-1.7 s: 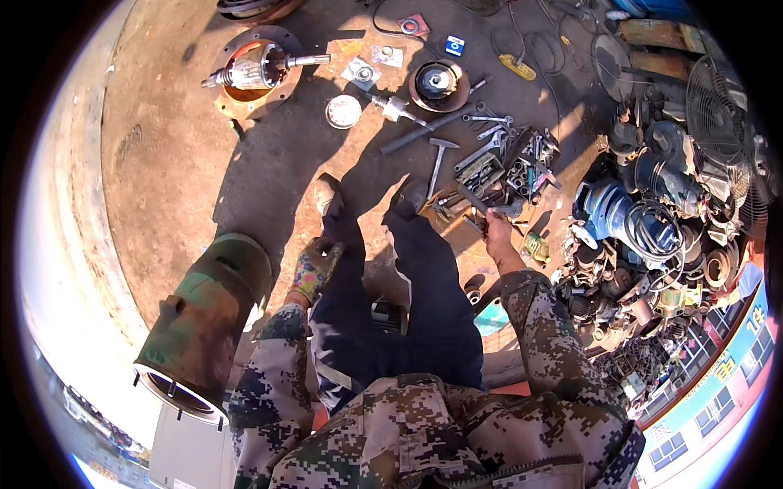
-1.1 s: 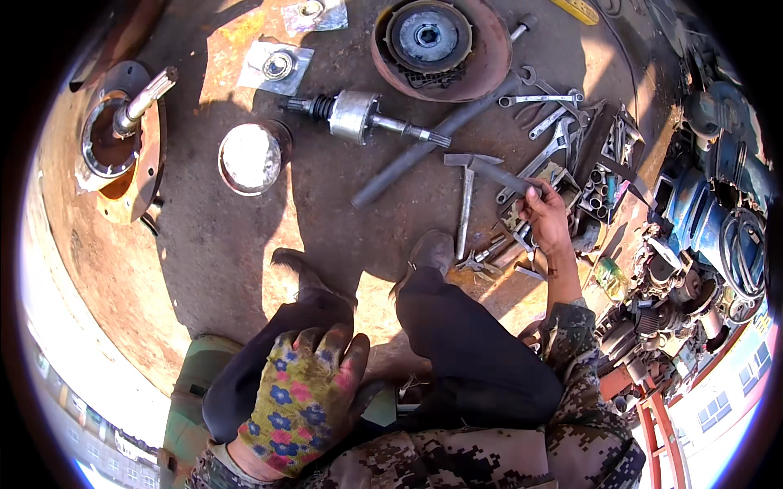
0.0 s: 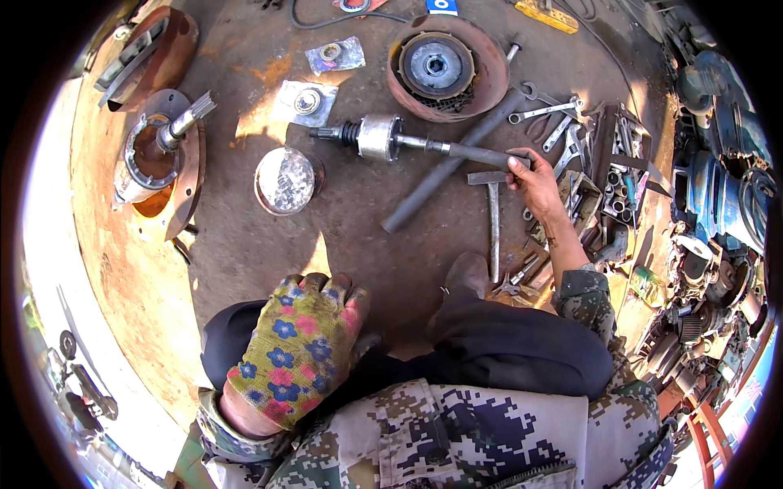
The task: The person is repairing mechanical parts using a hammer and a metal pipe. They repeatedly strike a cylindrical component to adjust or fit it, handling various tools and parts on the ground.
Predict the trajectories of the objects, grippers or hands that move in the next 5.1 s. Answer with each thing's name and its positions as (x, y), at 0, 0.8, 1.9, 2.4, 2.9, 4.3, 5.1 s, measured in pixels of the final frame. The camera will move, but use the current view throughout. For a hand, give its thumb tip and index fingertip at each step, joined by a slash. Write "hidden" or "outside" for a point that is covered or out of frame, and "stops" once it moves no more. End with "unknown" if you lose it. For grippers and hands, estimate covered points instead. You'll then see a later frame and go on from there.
short flared metal pipe: (489, 158) (327, 63) (217, 52) (212, 69) (221, 62) (229, 67) (117, 159)
small rotor shaft with spring: (379, 137) (328, 128) (262, 119) (249, 135) (255, 134) (266, 127) (218, 144)
metal-handled hammer: (494, 205) (494, 205) outside hidden hidden hidden (418, 200)
left hand: (370, 338)/(367, 298) (362, 90)/(342, 58) (249, 61)/(256, 62) (241, 82)/(240, 78) (249, 82)/(244, 61) (258, 83)/(258, 79) (115, 141)/(151, 128)
right hand: (511, 159)/(508, 158) (393, 119)/(403, 72) (449, 71)/outside unknown

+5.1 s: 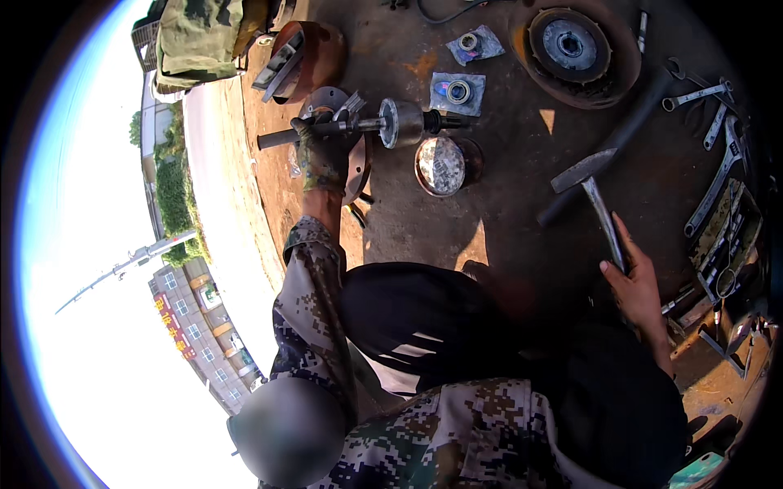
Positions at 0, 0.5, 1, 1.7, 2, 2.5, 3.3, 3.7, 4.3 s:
short flared metal pipe: (297, 134) (290, 167) (293, 156) (380, 74) (383, 71) (385, 61) (384, 54) (391, 55) (393, 60)
small rotor shaft with spring: (401, 123) (385, 141) (402, 132) (428, 117) (424, 121) (426, 121) stops
metal-handled hammer: (596, 199) (574, 204) (557, 185) (233, 55) (193, 95) hidden hidden hidden (111, 53)
left hand: (293, 121)/(329, 110) (318, 146)/(321, 136) (316, 143)/(336, 132) (411, 84)/(415, 79) (408, 86)/(410, 82) (407, 80)/(408, 69) (405, 76)/(403, 65) (414, 76)/(408, 66) (416, 79)/(410, 71)
right hand: (606, 266)/(611, 216) (596, 264)/(594, 212) (584, 243)/(581, 193) (327, 64)/(269, 12) (212, 90)/(183, 52) unknown

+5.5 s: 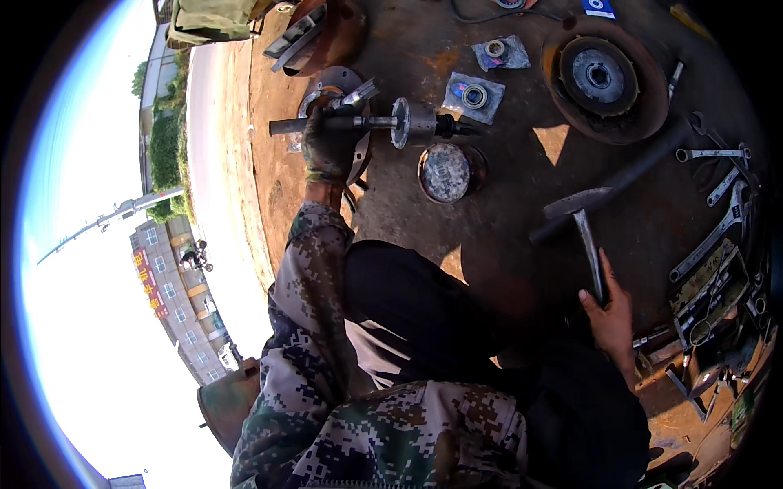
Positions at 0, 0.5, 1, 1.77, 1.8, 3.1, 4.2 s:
short flared metal pipe: (316, 125) (326, 104) (388, 61) (415, 53) (417, 60) (311, 104) (335, 94)
small rotor shaft with spring: (414, 123) (423, 116) (422, 118) (440, 120) (442, 126) (422, 116) (428, 115)
metal-handled hammer: (584, 227) (581, 223) (350, 27) (360, 1) outside (573, 191) (572, 184)
left hand: (311, 109)/(334, 101) (332, 94)/(359, 84) (435, 69)/(440, 73) (439, 68)/(442, 63) (438, 68)/(443, 65) (294, 94)/(333, 78) (340, 89)/(369, 85)
right hand: (582, 292)/(599, 249) (583, 286)/(598, 243) (484, 118)/(420, 3) (460, 77)/outside (472, 73)/outside (577, 262)/(593, 219) (577, 258)/(592, 208)

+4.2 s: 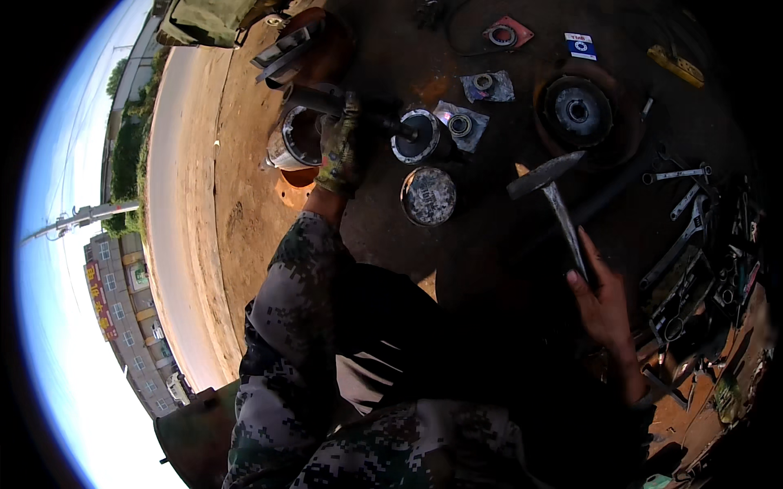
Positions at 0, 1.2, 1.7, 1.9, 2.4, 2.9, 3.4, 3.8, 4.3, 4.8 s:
short flared metal pipe: (330, 105) (365, 84) (304, 118) (300, 117) (287, 140) (294, 136) (314, 120) (321, 137) (328, 125) (456, 108)
small rotor shaft with spring: (420, 137) (439, 135) (388, 139) (376, 137) (363, 151) (375, 153) (408, 147) (412, 154) (417, 149) (460, 164)
metal-handled hammer: (558, 204) (516, 13) (564, 235) (561, 236) (552, 242) (567, 258) (586, 259) (580, 262) stops
left hand: (337, 100)/(364, 101) (386, 83)/(399, 93) (302, 101)/(334, 101) (311, 101)/(335, 102) (290, 127)/(319, 112) (296, 127)/(323, 115) (345, 129)/(347, 115) (373, 143)/(375, 125) (386, 141)/(382, 117) (471, 150)/(486, 129)
right hand: (563, 273)/(573, 227) (589, 133)/(571, 45) (568, 302)/(581, 259) (564, 304)/(575, 262) (562, 309)/(570, 264) (566, 316)/(578, 281) (576, 283)/(582, 270) (409, 156)/(413, 172) (409, 155)/(411, 163) (509, 197)/(543, 117)

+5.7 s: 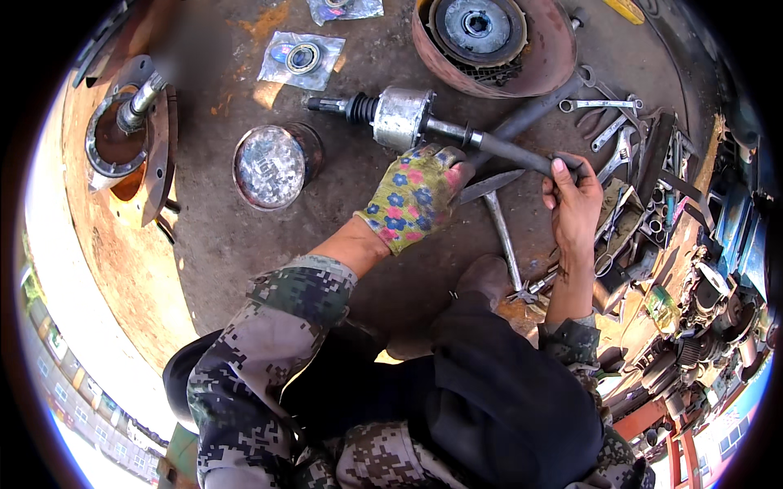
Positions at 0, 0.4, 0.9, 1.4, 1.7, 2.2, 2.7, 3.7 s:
short flared metal pipe: (524, 156) (540, 163) (544, 167) (582, 188) (550, 218) (516, 245) stops
left hand: (450, 192)/(461, 173) (455, 195)/(469, 178) (464, 206)/(469, 188) (456, 227)/(463, 209) (385, 265)/(387, 238) (232, 327)/(226, 311) (261, 295)/(260, 282) (265, 275)/(265, 265)
right hand: (557, 162)/(554, 159) (569, 165)/(565, 162) (574, 167)/(571, 166) (593, 195)/(594, 195) (557, 222)/(565, 216) (428, 274)/(430, 263) (474, 275)/(472, 265) (481, 165)/(485, 121)

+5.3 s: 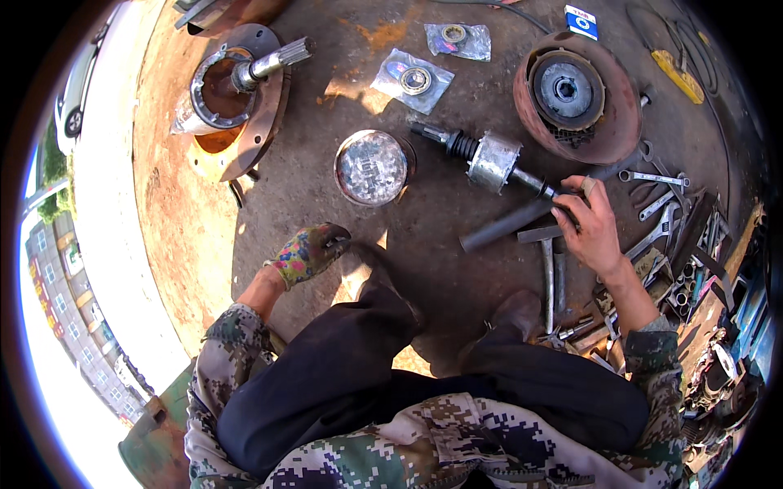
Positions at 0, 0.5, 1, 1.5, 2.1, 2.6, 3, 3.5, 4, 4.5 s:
round tin can with silver lid: (373, 167) (373, 167) (370, 170) (370, 170) (370, 170) (355, 165) (323, 165) stops
steel ball bearing: (415, 81) (415, 81) (415, 81) (415, 80) (440, 89) (457, 110) (419, 121) (409, 130) (401, 130) (411, 130)
left hand: (345, 246)/(345, 239) (363, 191)/(355, 149) (387, 187)/(386, 145) (355, 231)/(347, 200) (394, 237)/(394, 211) (384, 176)/(392, 160) (408, 143)/(402, 123) (419, 134)/(412, 133) (404, 129)/(392, 131) (416, 140)/(412, 127)
right hand: (560, 212)/(563, 201) (565, 209)/(568, 198) (449, 111)/(447, 98) (430, 84)/(426, 80) (444, 102)/(443, 86) (463, 118)/(461, 101) (429, 131)/(423, 110) (474, 125)/(471, 103) (533, 203)/(529, 186) (541, 206)/(537, 189)

